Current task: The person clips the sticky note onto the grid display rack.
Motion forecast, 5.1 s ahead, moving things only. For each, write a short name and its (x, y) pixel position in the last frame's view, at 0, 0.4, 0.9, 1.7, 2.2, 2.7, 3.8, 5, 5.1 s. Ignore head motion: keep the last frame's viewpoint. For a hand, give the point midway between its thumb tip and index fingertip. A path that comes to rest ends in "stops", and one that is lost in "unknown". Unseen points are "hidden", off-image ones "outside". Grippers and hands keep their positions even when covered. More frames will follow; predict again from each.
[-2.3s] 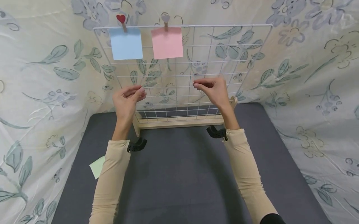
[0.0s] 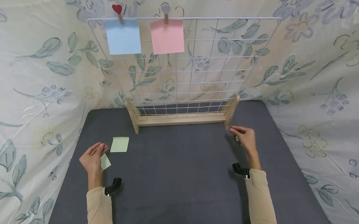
light green sticky note: (103, 163) (103, 163) (103, 163) (102, 163) (102, 166) (103, 167) (115, 154) (140, 141) (141, 141)
yellow heart wooden clip: hidden (242, 142) (242, 142) (243, 141) (247, 143) (246, 142) (248, 138) (236, 124) (236, 123)
left hand: (102, 143) (99, 148) (94, 157) (94, 160) (92, 162) (87, 168) (105, 157) (129, 138) (130, 137)
right hand: (232, 128) (239, 132) (247, 136) (245, 140) (249, 140) (248, 141) (250, 136) (237, 122) (236, 121)

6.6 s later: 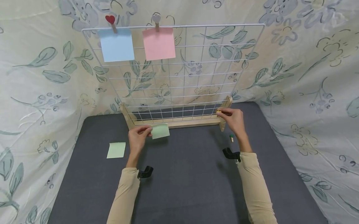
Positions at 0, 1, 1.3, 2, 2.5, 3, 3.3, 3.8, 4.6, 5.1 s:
light green sticky note: (160, 131) (169, 121) (170, 120) (176, 115) (180, 108) (182, 102) (183, 99) (187, 92) (189, 77) (196, 72)
yellow heart wooden clip: (218, 113) (207, 110) (207, 110) (206, 108) (207, 101) (209, 93) (209, 89) (211, 78) (213, 63) (214, 56)
left hand: (152, 127) (162, 117) (163, 117) (169, 110) (172, 103) (173, 96) (175, 92) (177, 83) (179, 70) (186, 63)
right hand: (219, 111) (207, 108) (207, 109) (206, 106) (208, 99) (208, 92) (209, 87) (211, 76) (212, 60) (214, 52)

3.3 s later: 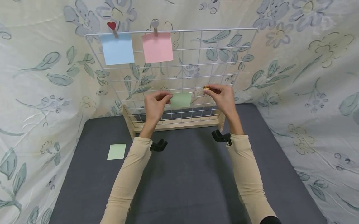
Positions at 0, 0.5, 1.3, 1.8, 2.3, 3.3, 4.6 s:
light green sticky note: (181, 100) (184, 92) (186, 79) (192, 73) (193, 67) (194, 50) (194, 47)
yellow heart wooden clip: (206, 90) (208, 79) (209, 65) (210, 58) (212, 50) (206, 20) (194, 26)
left hand: (173, 94) (175, 85) (176, 72) (182, 65) (182, 57) (184, 39) (184, 35)
right hand: (206, 88) (207, 77) (208, 62) (210, 55) (211, 45) (207, 14) (193, 21)

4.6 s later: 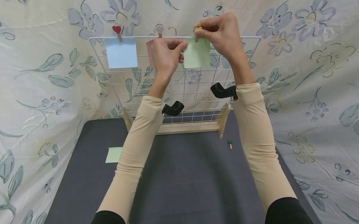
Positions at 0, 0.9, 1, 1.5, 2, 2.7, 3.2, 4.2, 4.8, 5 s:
left hand: (188, 41) (184, 50) (183, 52) (180, 63) (178, 79) (167, 95) (156, 110) (146, 131) (117, 146) (112, 148)
right hand: (197, 28) (221, 41) (220, 46) (220, 61) (217, 74) (218, 93) (222, 107) (225, 127) (234, 139) (233, 141)

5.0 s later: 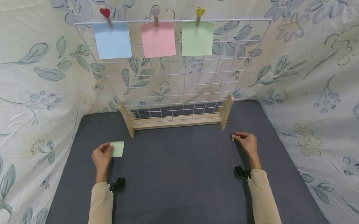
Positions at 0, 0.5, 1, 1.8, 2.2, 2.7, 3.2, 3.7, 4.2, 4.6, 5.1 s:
light green sticky note: (116, 149) (116, 150) (119, 150) (122, 151) (125, 149) (132, 147) (138, 144) (144, 142) (151, 140) (157, 138) (165, 134)
green heart wooden clip: (232, 138) (232, 137) (232, 138) (235, 137) (236, 131) (236, 128) (234, 123) (232, 122) (230, 119) (230, 118) (229, 114)
left hand: (110, 145) (110, 146) (110, 146) (112, 149) (116, 147) (122, 144) (129, 141) (136, 139) (144, 136) (150, 134) (157, 128)
right hand: (236, 135) (236, 137) (235, 136) (237, 134) (238, 129) (237, 125) (235, 121) (233, 121) (232, 118) (231, 117) (230, 114)

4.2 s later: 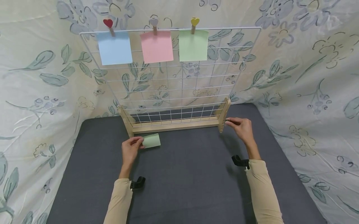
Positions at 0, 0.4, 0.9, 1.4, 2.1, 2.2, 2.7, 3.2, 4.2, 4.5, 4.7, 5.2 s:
light green sticky note: (151, 141) (156, 139) (164, 135) (170, 130) (179, 122) (180, 122) (188, 114) (192, 109) (212, 92) (215, 82) (215, 76) (227, 60)
green heart wooden clip: (227, 121) (226, 119) (225, 115) (226, 111) (226, 103) (225, 102) (222, 96) (224, 91) (234, 63) (235, 55) (240, 42) (241, 19)
left hand: (144, 139) (149, 137) (157, 130) (163, 125) (172, 117) (173, 117) (181, 109) (186, 103) (205, 83) (208, 74) (207, 69) (219, 49)
right hand: (228, 120) (227, 119) (226, 116) (227, 111) (227, 103) (227, 101) (223, 95) (226, 88) (236, 59) (239, 49) (242, 37) (243, 13)

